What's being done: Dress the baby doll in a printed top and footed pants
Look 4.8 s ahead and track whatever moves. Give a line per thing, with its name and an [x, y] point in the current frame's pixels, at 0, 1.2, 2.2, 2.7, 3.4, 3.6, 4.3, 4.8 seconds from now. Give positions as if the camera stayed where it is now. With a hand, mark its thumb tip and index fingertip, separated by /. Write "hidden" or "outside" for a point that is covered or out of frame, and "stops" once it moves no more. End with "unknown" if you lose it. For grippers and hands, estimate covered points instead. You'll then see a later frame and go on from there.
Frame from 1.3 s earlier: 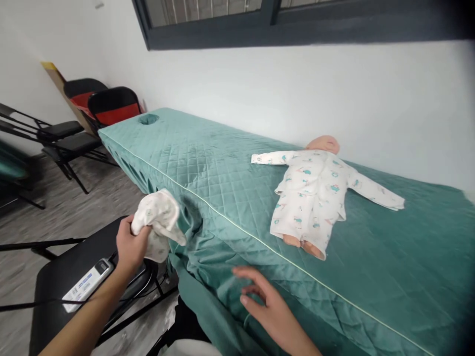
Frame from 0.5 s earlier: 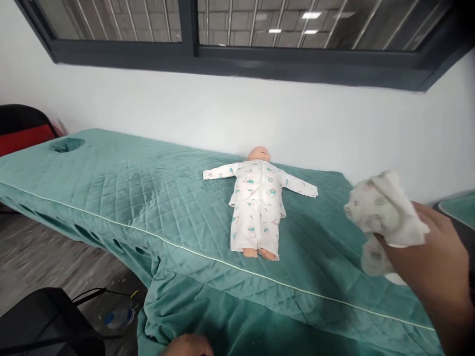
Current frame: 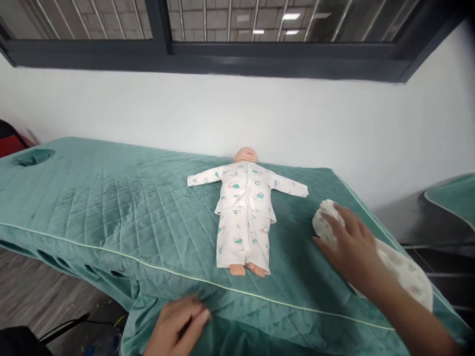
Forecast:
cream leaf-print baby clothes bundle: [375, 257] [324, 213] stops
left hand: [210, 294]/[214, 306] [246, 164]/[252, 163] stops
right hand: [317, 233]/[320, 215] [252, 171]/[251, 166] [250, 173]/[247, 165] [250, 173]/[249, 164] [249, 172]/[248, 165] [249, 171]/[248, 165] [249, 172]/[247, 167] [255, 167]/[254, 166]

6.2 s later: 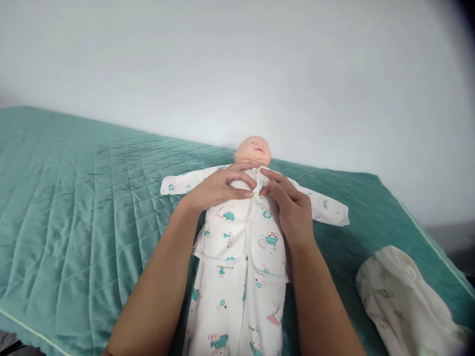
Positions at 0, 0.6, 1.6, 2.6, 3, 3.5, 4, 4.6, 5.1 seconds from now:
left hand: [254, 194]/[257, 193] [256, 195]/[259, 192] [260, 194]/[262, 200] [249, 230]/[245, 227] [250, 228]/[244, 227] [245, 226]/[243, 228] [244, 225]/[243, 227] [249, 221]/[248, 219] [248, 224]/[245, 225]
right hand: [271, 181]/[262, 195] [272, 182]/[260, 191] [276, 179]/[268, 195] [262, 223]/[255, 223] [258, 224]/[254, 225] [258, 226]/[254, 225] [257, 229]/[254, 225] [259, 227]/[257, 224] [259, 226]/[254, 224]

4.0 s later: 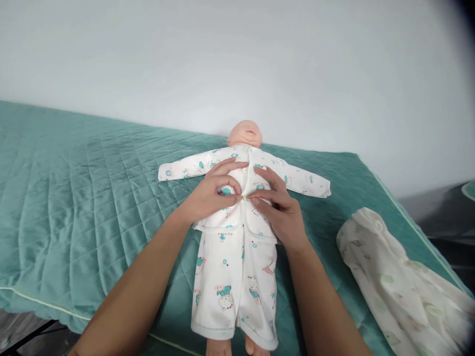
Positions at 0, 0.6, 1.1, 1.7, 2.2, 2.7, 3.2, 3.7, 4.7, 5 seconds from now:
white baby top with teal print: [243, 191] [242, 191] [244, 191] [242, 191] [243, 191] [243, 191] [243, 189] [244, 187] [220, 178] [202, 180]
left hand: [240, 197]/[239, 199] [244, 193]/[243, 192] [244, 196]/[241, 198] [241, 198]/[241, 199] [241, 197]/[241, 199] [244, 200]/[250, 196] [243, 203]/[268, 200] [247, 195]/[245, 193] [205, 172]/[205, 165] [179, 169]/[186, 166]
right hand: [252, 199]/[249, 195] [253, 197]/[251, 195] [254, 196]/[249, 195] [254, 198]/[249, 195] [252, 201]/[247, 198] [257, 196]/[254, 196] [258, 195]/[265, 182] [299, 182]/[294, 186] [273, 187]/[278, 184] [296, 191]/[300, 189]

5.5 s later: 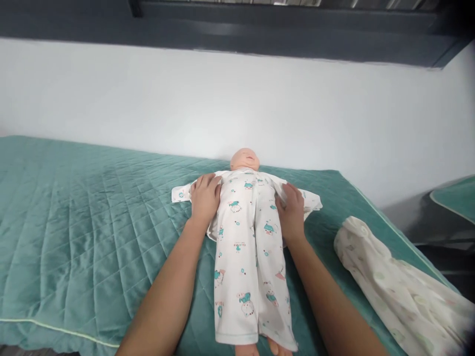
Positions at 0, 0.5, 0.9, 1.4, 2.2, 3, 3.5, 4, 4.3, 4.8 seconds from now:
baby doll: [247, 222] [247, 222] [247, 222] [247, 222] [252, 220] [258, 220] [262, 216] [255, 223] [252, 222] [247, 219]
white baby top with teal print: [215, 206] [213, 207] [214, 208] [211, 206] [211, 214] [216, 210] [222, 209] [216, 216] [214, 212] [209, 210]
left hand: [217, 186]/[221, 179] [214, 182]/[217, 178] [217, 181]/[217, 176] [201, 180]/[206, 177] [204, 181]/[205, 176] [197, 181]/[206, 173] [198, 186]/[207, 176] [210, 185]/[211, 176] [204, 183]/[206, 176] [197, 185]/[199, 175]
right hand: [282, 197]/[285, 184] [282, 185]/[276, 178] [287, 185]/[276, 178] [281, 194]/[279, 180] [212, 187]/[210, 179] [227, 177]/[226, 172] [232, 172]/[231, 164] [217, 185]/[218, 180] [242, 170]/[239, 171] [276, 196]/[275, 183]

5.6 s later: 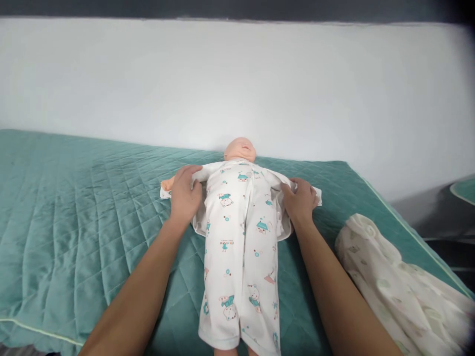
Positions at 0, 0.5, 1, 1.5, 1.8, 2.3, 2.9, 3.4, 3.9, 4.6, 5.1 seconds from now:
baby doll: [240, 216] [240, 216] [236, 218] [234, 217] [234, 215] [233, 213] [225, 210] stops
white baby top with teal print: [281, 210] [293, 208] [302, 202] [301, 203] [298, 204] [298, 203] [295, 204] [298, 209] [288, 225] stops
white baby pants with teal print: [240, 252] [240, 252] [240, 252] [240, 252] [240, 252] [240, 252] [240, 252] [240, 252] [240, 252] [227, 261] [230, 273]
left hand: [195, 181]/[203, 169] [273, 185]/[273, 180] [269, 178]/[270, 177] [269, 176]/[274, 169] [277, 182]/[276, 184] [273, 186]/[275, 181] [260, 171]/[265, 166] [264, 178]/[267, 170] [217, 171]/[217, 164] [217, 184]/[220, 183] [220, 209]/[218, 213]
right hand: [285, 185]/[287, 180] [285, 186]/[291, 184] [293, 186]/[295, 190] [292, 185]/[295, 187] [285, 184]/[289, 187] [289, 189]/[291, 191] [296, 188]/[304, 190] [303, 182]/[308, 179] unknown

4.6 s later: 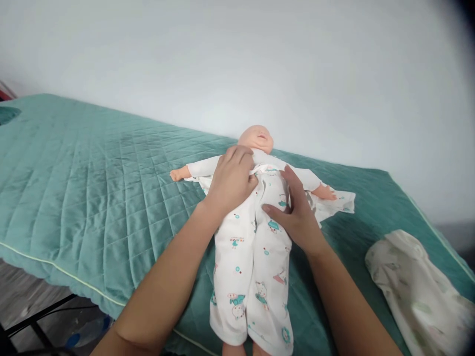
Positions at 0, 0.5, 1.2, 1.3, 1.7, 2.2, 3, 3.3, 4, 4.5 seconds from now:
baby doll: [254, 206] [254, 206] [254, 206] [254, 206] [254, 206] [254, 206] [257, 192] [259, 195] stops
white baby pants with teal print: [252, 253] [251, 260] [251, 257] [251, 255] [251, 256] [248, 256] [250, 233] [251, 234] [248, 246] [244, 248]
left hand: [249, 173]/[253, 172] [251, 199]/[247, 203] [235, 180]/[229, 193] [236, 180]/[227, 195] [231, 210]/[223, 227] [234, 212]/[226, 219] [245, 185]/[237, 190] [243, 187]/[234, 198] [236, 213]/[229, 228] [236, 213]/[228, 227]
right hand: [264, 206]/[280, 171] [257, 212]/[269, 188] [261, 196]/[275, 200] [261, 196]/[275, 198] [264, 198]/[276, 196] [277, 222]/[287, 227] [274, 204]/[283, 211] [274, 201]/[283, 209] [274, 239]/[287, 252] [280, 236]/[279, 242]

